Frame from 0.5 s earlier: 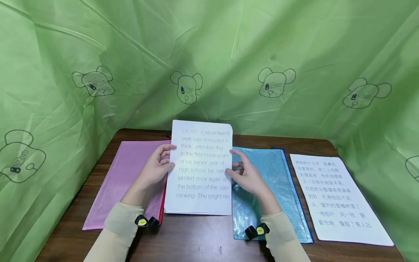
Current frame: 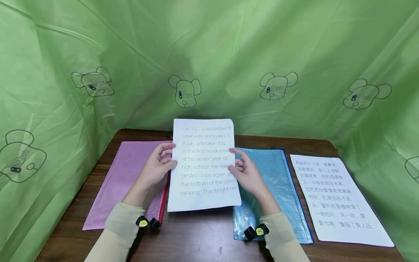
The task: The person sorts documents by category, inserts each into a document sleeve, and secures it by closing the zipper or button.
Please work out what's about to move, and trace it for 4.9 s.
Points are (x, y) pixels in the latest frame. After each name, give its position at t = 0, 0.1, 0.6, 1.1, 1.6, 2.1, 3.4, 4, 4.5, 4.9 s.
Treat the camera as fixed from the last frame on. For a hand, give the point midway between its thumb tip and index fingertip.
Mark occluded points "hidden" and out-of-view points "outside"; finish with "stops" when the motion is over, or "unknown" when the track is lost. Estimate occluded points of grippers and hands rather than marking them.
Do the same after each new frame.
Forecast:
white paper stack with English text: (204, 164) (205, 163) (205, 161) (208, 161) (208, 161) (206, 166) (214, 171) (212, 172) (214, 174) (217, 173)
pink mesh zipper sleeve: (134, 182) (134, 182) (134, 182) (134, 182) (134, 182) (134, 182) (134, 182) (134, 184) (141, 183) (153, 173)
left hand: (174, 155) (174, 155) (175, 155) (176, 156) (175, 156) (173, 163) (163, 185) (159, 179) (165, 169) (171, 161)
right hand: (229, 159) (230, 158) (229, 158) (231, 159) (232, 158) (231, 159) (234, 162) (233, 163) (235, 163) (238, 162)

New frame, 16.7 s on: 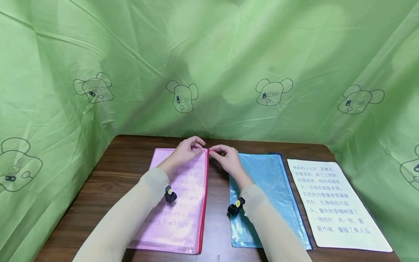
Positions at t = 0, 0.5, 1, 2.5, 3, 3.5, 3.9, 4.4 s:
white paper stack with English text: (173, 196) (174, 197) (173, 196) (174, 191) (176, 188) (170, 187) (167, 185) (159, 184)
pink mesh zipper sleeve: (172, 196) (173, 197) (173, 197) (174, 192) (175, 189) (170, 189) (166, 186) (159, 185)
left hand: (202, 147) (203, 148) (203, 148) (187, 136) (179, 132) (169, 129) (167, 126) (172, 129)
right hand: (209, 152) (211, 154) (210, 156) (207, 187) (212, 191) (217, 207) (217, 216) (227, 207)

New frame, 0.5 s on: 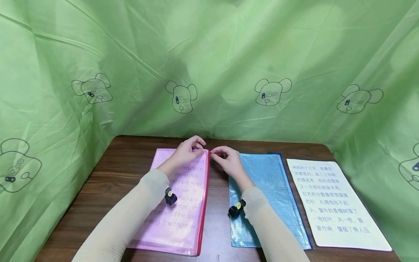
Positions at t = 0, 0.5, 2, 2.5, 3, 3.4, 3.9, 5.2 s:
white paper stack with English text: (174, 197) (173, 196) (173, 191) (175, 188) (169, 188) (166, 186) (159, 185) (147, 192)
pink mesh zipper sleeve: (173, 197) (172, 197) (174, 192) (175, 189) (170, 190) (166, 187) (158, 186) (146, 193)
left hand: (203, 148) (202, 148) (186, 136) (178, 133) (168, 130) (166, 127) (171, 129) (200, 144)
right hand: (210, 154) (209, 156) (207, 187) (212, 191) (216, 208) (216, 216) (226, 207) (321, 177)

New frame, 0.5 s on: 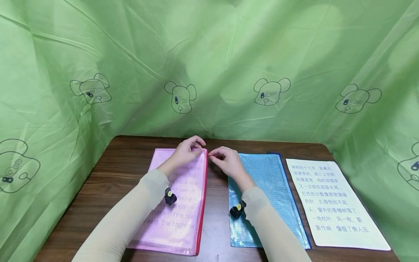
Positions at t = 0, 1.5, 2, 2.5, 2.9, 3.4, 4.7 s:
white paper stack with English text: (172, 196) (173, 191) (174, 188) (168, 188) (165, 186) (158, 185) (146, 192)
pink mesh zipper sleeve: (172, 197) (173, 192) (174, 189) (169, 190) (165, 187) (157, 186) (146, 193)
left hand: (202, 148) (185, 136) (177, 133) (167, 130) (166, 127) (171, 129) (199, 144)
right hand: (209, 156) (206, 187) (211, 191) (215, 208) (215, 216) (225, 207) (320, 177)

